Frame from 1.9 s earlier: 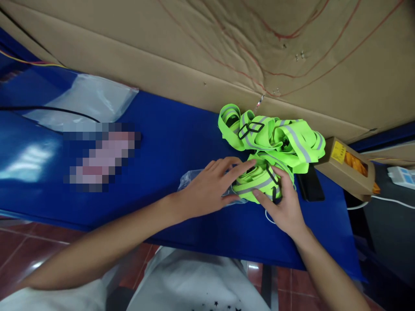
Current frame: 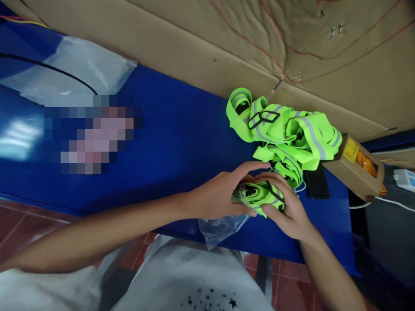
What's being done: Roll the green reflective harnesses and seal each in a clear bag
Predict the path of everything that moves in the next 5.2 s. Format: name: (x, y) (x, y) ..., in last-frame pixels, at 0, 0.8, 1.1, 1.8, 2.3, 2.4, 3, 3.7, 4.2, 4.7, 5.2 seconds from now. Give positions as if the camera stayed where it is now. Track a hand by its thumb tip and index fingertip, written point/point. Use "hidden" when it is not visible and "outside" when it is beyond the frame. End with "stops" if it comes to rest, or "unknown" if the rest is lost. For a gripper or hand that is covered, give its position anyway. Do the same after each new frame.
green reflective harness: (259, 196) (250, 205) (252, 211) (246, 206) (245, 214) (249, 209) (251, 209) (243, 217) (222, 218) (226, 213) (214, 230)
clear zip bag: (224, 223) (218, 229) (222, 233) (218, 230) (217, 234) (220, 231) (228, 229) (222, 231) (220, 219) (224, 212) (214, 230)
left hand: (259, 217)/(268, 166) (262, 225)/(259, 210) (265, 224)/(250, 212) (262, 216)/(256, 199) (265, 229)/(251, 212) (266, 228)/(260, 203) (262, 230)/(270, 199) (255, 236)/(271, 210) (255, 210)/(264, 202) (254, 200)/(254, 176) (245, 216)/(246, 221)
right hand: (260, 206)/(257, 184) (257, 205)/(252, 189) (259, 206)/(251, 199) (260, 206)/(252, 194) (254, 209)/(248, 200) (253, 206)/(254, 191) (248, 210)/(251, 187) (256, 224)/(244, 194) (239, 223)/(231, 192) (247, 200)/(248, 191) (237, 233)/(239, 215)

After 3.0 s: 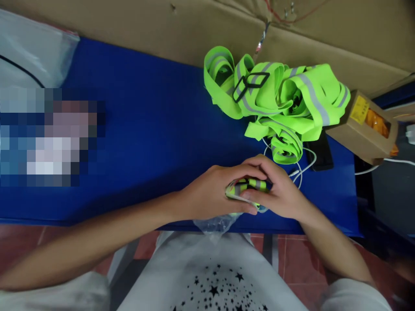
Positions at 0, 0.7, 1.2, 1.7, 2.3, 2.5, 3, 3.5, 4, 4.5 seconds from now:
green reflective harness: (245, 194) (237, 203) (214, 207) (219, 201) (209, 220) (215, 192) (225, 184) (233, 172) (233, 178) (236, 188)
clear zip bag: (222, 218) (215, 221) (213, 209) (217, 201) (209, 220) (215, 192) (224, 185) (233, 177) (233, 180) (234, 190)
left hand: (259, 215)/(266, 180) (251, 222)/(267, 192) (248, 195)/(258, 185) (247, 185)/(246, 157) (240, 202)/(242, 206) (237, 164)/(234, 167) (241, 160)/(240, 159) (229, 132)/(246, 139) (233, 140)/(245, 146) (239, 146)/(252, 154)
right hand: (242, 195)/(243, 170) (252, 208)/(236, 179) (234, 210)/(222, 179) (240, 185)/(242, 174) (234, 218)/(236, 200) (251, 176)/(248, 182) (258, 164)/(260, 170) (277, 150)/(275, 155) (266, 157)/(266, 160) (260, 161)/(264, 166)

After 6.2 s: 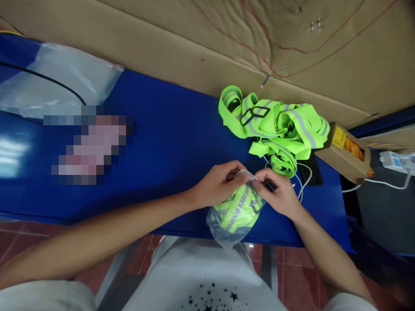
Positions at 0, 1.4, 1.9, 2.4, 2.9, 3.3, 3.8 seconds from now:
green reflective harness: (237, 208) (243, 204) (213, 128) outside outside stops
clear zip bag: (235, 211) (240, 207) (211, 134) outside outside stops
clear zip bag: hidden hidden hidden hidden hidden (73, 74) (181, 105)
left hand: (252, 175)/(248, 180) (256, 205)/(257, 180) (212, 132)/(204, 91) outside (85, 73)/(74, 66) (97, 81)/(82, 79) (184, 127)/(198, 120)
right hand: (253, 183)/(255, 184) (261, 182)/(259, 181) (268, 169)/(268, 156) (255, 179)/(248, 172) (253, 175)/(246, 175) (254, 179)/(248, 180) (260, 155)/(261, 135)

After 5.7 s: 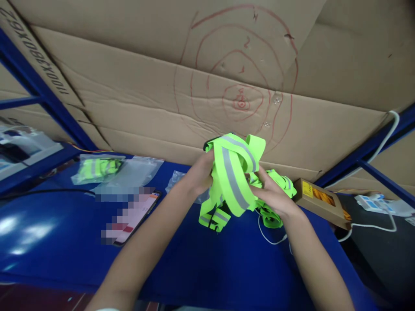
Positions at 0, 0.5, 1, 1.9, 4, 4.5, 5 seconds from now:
green reflective harness: (230, 177) (226, 166) (244, 193) (246, 192) (241, 167) (242, 195) (229, 200)
left hand: (232, 147)/(238, 156) (211, 136)/(216, 141) (231, 180)/(230, 182) (246, 196)/(248, 181) (120, 130)/(125, 132) (109, 123)/(119, 113) unknown
right hand: (243, 188)/(241, 168) (270, 176)/(269, 167) (274, 157)/(274, 154) (278, 172)/(277, 163) (377, 176)/(377, 167) unknown

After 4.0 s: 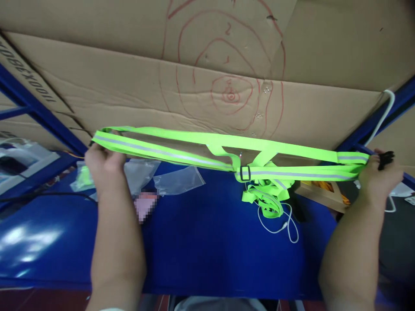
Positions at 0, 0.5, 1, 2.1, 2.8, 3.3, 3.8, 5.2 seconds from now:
green reflective harness: (237, 161) (240, 188) (229, 193) (220, 202) (221, 203) (232, 195) (244, 188) (226, 229)
left hand: (110, 133)/(116, 134) (95, 126)/(106, 115) unknown

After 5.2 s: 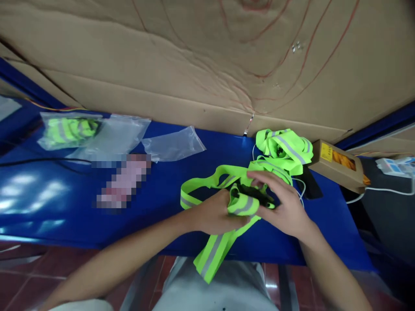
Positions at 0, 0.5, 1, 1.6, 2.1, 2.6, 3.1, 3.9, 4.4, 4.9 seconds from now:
green reflective harness: (230, 207) (234, 211) (245, 215) (241, 213) (240, 205) (244, 208) (241, 215) (246, 230) (250, 217) (249, 208)
right hand: (249, 201)/(246, 175) (246, 209)/(241, 196) (253, 196)/(254, 201) (252, 196)/(240, 191) (245, 204)/(244, 188) (258, 190)/(247, 188) (246, 192)/(242, 187) (259, 190)/(250, 198) (261, 185)/(253, 185) (266, 186)/(269, 171)

